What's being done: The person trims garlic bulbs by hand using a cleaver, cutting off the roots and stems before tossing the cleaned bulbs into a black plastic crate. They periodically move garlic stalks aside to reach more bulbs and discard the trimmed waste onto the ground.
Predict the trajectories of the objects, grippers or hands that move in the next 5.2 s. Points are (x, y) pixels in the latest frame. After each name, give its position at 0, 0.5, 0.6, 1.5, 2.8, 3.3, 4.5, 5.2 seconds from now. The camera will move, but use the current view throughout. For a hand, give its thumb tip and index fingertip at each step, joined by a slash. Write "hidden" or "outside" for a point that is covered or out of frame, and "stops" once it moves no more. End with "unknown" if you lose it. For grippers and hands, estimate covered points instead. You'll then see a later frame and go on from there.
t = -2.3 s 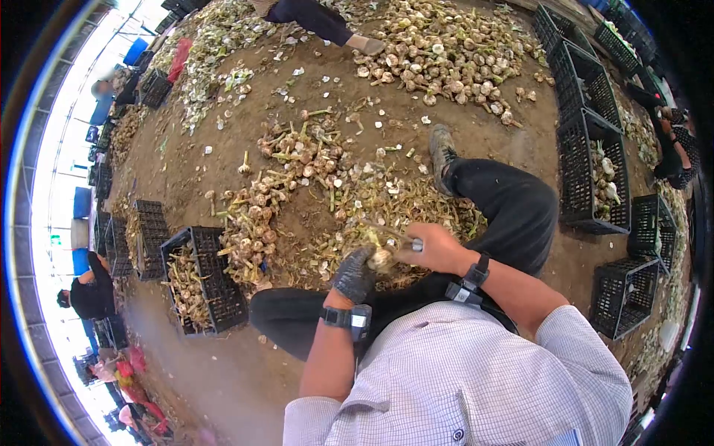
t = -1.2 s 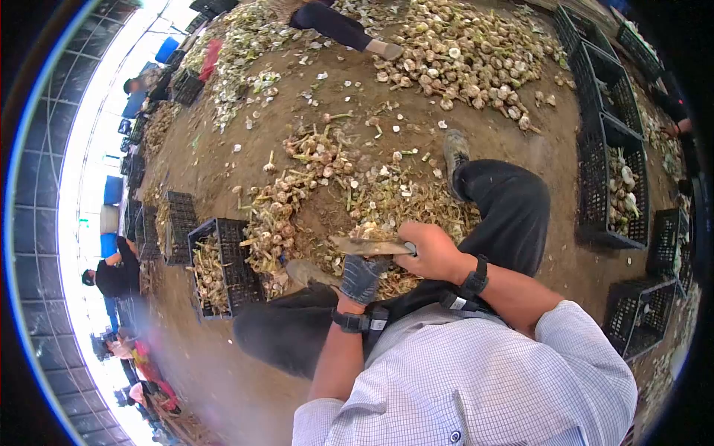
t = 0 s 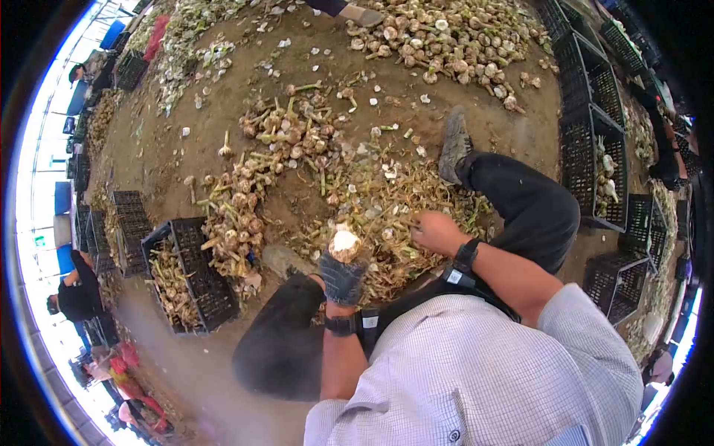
steel cleaver: (396, 224) (374, 222) (381, 187) (311, 217) (387, 235) (381, 260) (420, 177) (376, 235)
garlic bulb: (345, 244) (374, 233) (382, 221) hidden hidden hidden hidden hidden
garlic bulb: hidden hidden hidden hidden (370, 240) (366, 246) (405, 204) (370, 270)
left hand: (364, 260)/(338, 243) (386, 254)/(377, 244) (383, 252)/(372, 237) (363, 275)/(358, 269) (388, 249)/(376, 235) (388, 264)/(382, 253) (377, 251)/(365, 237) (375, 272)/(375, 260)
right hand: (414, 238)/(420, 232) (373, 244)/(380, 225) (381, 225)/(386, 215) (330, 209)/(330, 208) (410, 249)/(414, 236) (409, 260)/(413, 247) (402, 219)/(406, 201) (403, 243)/(411, 237)

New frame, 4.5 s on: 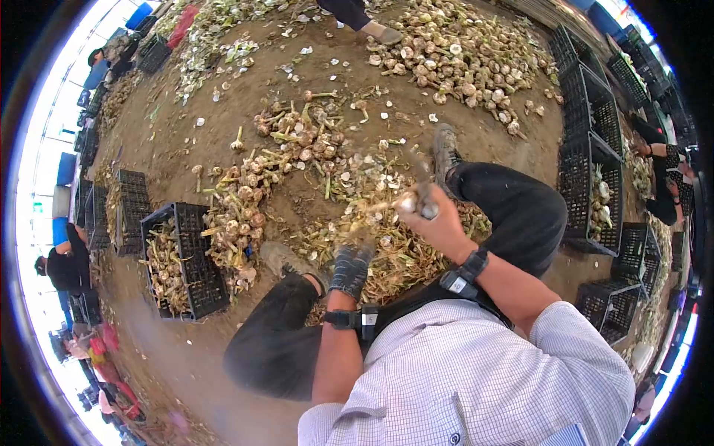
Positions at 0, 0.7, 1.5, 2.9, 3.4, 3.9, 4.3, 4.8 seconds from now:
steel cleaver: (423, 181) (376, 235) (383, 208) (357, 234) (374, 229) (393, 218) (396, 213) (388, 197)
garlic bulb: (407, 204) (366, 272) (383, 244) hidden hidden hidden hidden hidden
left hand: (375, 252)/(365, 239) (371, 274)/(372, 262) (375, 251)/(368, 240) (309, 246)/(339, 224) (333, 237)/(362, 233) (315, 239)/(359, 226) (315, 240)/(355, 230) (319, 245)/(339, 240)
right hand: (403, 218)/(408, 202) (401, 245)/(409, 240) (384, 247)/(388, 231) (378, 254)/(386, 261) (395, 245)/(402, 250) (403, 235)/(411, 243) (406, 230)/(414, 240) (396, 223)/(400, 231)

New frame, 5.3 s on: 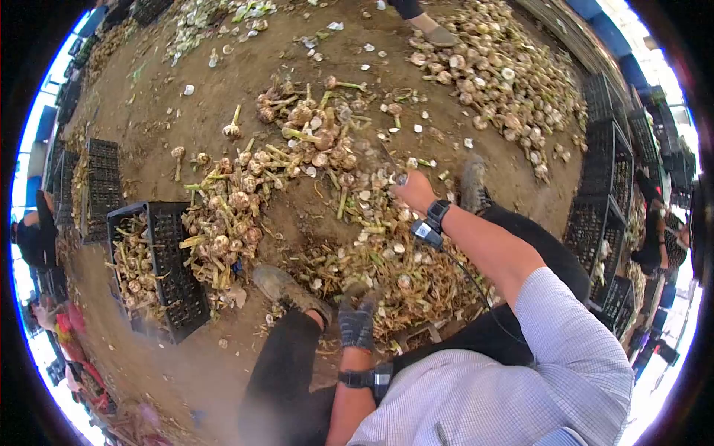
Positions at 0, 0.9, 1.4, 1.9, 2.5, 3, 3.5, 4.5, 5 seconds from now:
steel cleaver: (393, 162) (384, 231) (453, 308) (433, 345) (446, 291) (462, 287) (428, 322) (439, 243) (413, 132)
garlic bulb: hidden (378, 282) (411, 304) (406, 311) (417, 331) (438, 323) (417, 335) (431, 298) hidden
left hand: (364, 296)/(361, 286) (395, 289)/(368, 267) (426, 319)/(419, 301) (428, 332)/(423, 316) (435, 352)/(429, 333) (431, 337)/(412, 302) (423, 331)/(425, 323) (422, 317)/(403, 291) (379, 300)/(372, 285)
right hand: (393, 191)/(404, 172) (384, 282)/(382, 257) (455, 325)/(458, 312) (455, 349)/(466, 337) (454, 304)/(460, 297) (446, 336)/(446, 307) (450, 332)/(457, 321) (433, 289)/(431, 275) (412, 139)/(420, 129)

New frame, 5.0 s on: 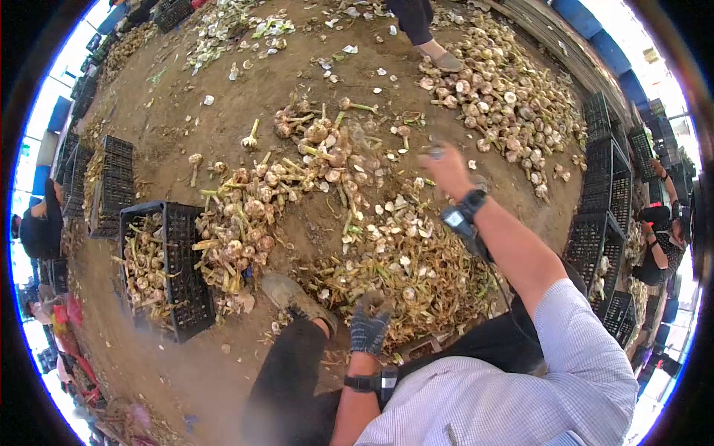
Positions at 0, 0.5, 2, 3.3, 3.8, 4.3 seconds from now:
steel cleaver: (422, 152) (286, 162) (445, 305) (436, 336) (424, 342) (430, 299)
large garlic bulb: hidden hidden (433, 377) (413, 307) (411, 310) (420, 346)
left hand: (385, 309)/(378, 295) (361, 305)/(361, 300) (436, 359)/(442, 345) (429, 332)/(423, 312) (421, 338)/(412, 319) (444, 360)/(430, 334)
right hand: (420, 158)/(428, 150) (318, 163)/(316, 158) (466, 316)/(473, 310) (458, 343)/(467, 331) (452, 346)/(460, 332) (453, 322)/(457, 313)

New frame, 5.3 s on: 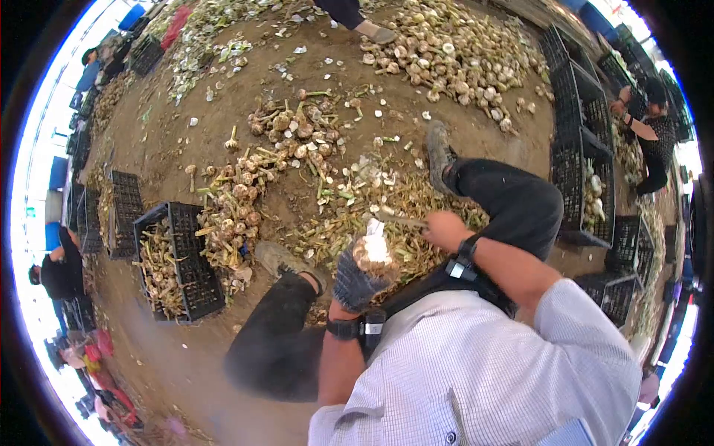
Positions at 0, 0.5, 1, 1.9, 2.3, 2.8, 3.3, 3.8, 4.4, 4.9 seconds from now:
steel cleaver: (402, 220) (380, 192) (397, 112) (316, 207) (348, 220) (389, 247) (389, 248) (403, 203) (370, 255) (386, 229)
large garlic bulb: (373, 253) (372, 226) hidden hidden hidden hidden hidden hidden hidden hidden
garlic bulb: hidden hidden hidden (326, 197) (353, 221) (374, 237) (374, 239) (374, 238) (380, 244) (369, 275)
left hand: (392, 271)/(372, 241) (393, 257)/(368, 227) (369, 245)/(357, 234) (333, 236)/(316, 233) (359, 236)/(368, 231) (398, 256)/(388, 247) (396, 255)/(389, 248) (397, 250)/(385, 234) (394, 259)/(390, 245) (375, 263)/(373, 255)
right hand: (420, 237)/(426, 227) (375, 227)/(379, 221) (387, 135)/(394, 141) (336, 205)/(334, 200) (369, 234)/(362, 222) (416, 252)/(420, 240) (413, 252)/(415, 239) (414, 224)/(419, 224) (392, 252)/(394, 237) (412, 242)/(416, 234)

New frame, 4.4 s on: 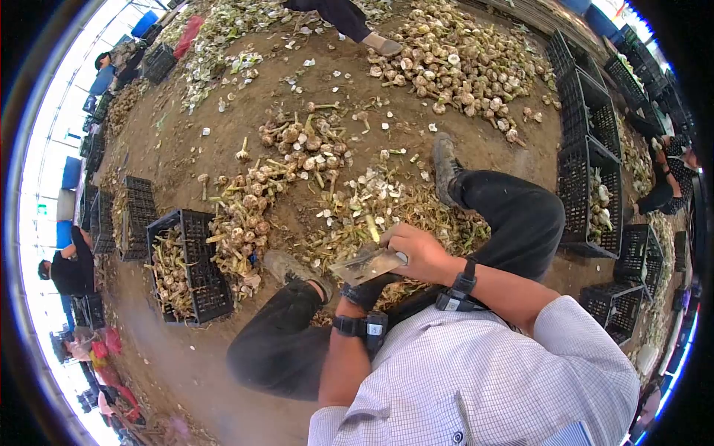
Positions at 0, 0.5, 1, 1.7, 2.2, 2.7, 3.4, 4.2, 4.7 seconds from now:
steel cleaver: (367, 266) (386, 242) (373, 214) (418, 135) (321, 196) (350, 163) (392, 240) (375, 264) (383, 209)
garlic bulb: (379, 256) (367, 286) (385, 255) hidden hidden hidden hidden hidden hidden
garlic bulb: hidden hidden hidden hidden hidden (352, 182) (357, 250) (364, 255) (368, 253)
left hand: (394, 271)/(391, 257) (372, 275)/(372, 266) (392, 268)/(376, 252) (372, 260)/(364, 251) (356, 263)/(354, 255) (360, 247)/(353, 237) (376, 263)/(366, 246) (384, 271)/(375, 260) (389, 265)/(371, 243)
right hand: (389, 265)/(391, 250) (411, 255)/(415, 247) (380, 252)/(385, 238) (409, 143)/(416, 139) (338, 184)/(333, 181) (352, 180)/(366, 186) (396, 253)/(400, 245) (401, 266)/(401, 252) (383, 247)/(386, 244)

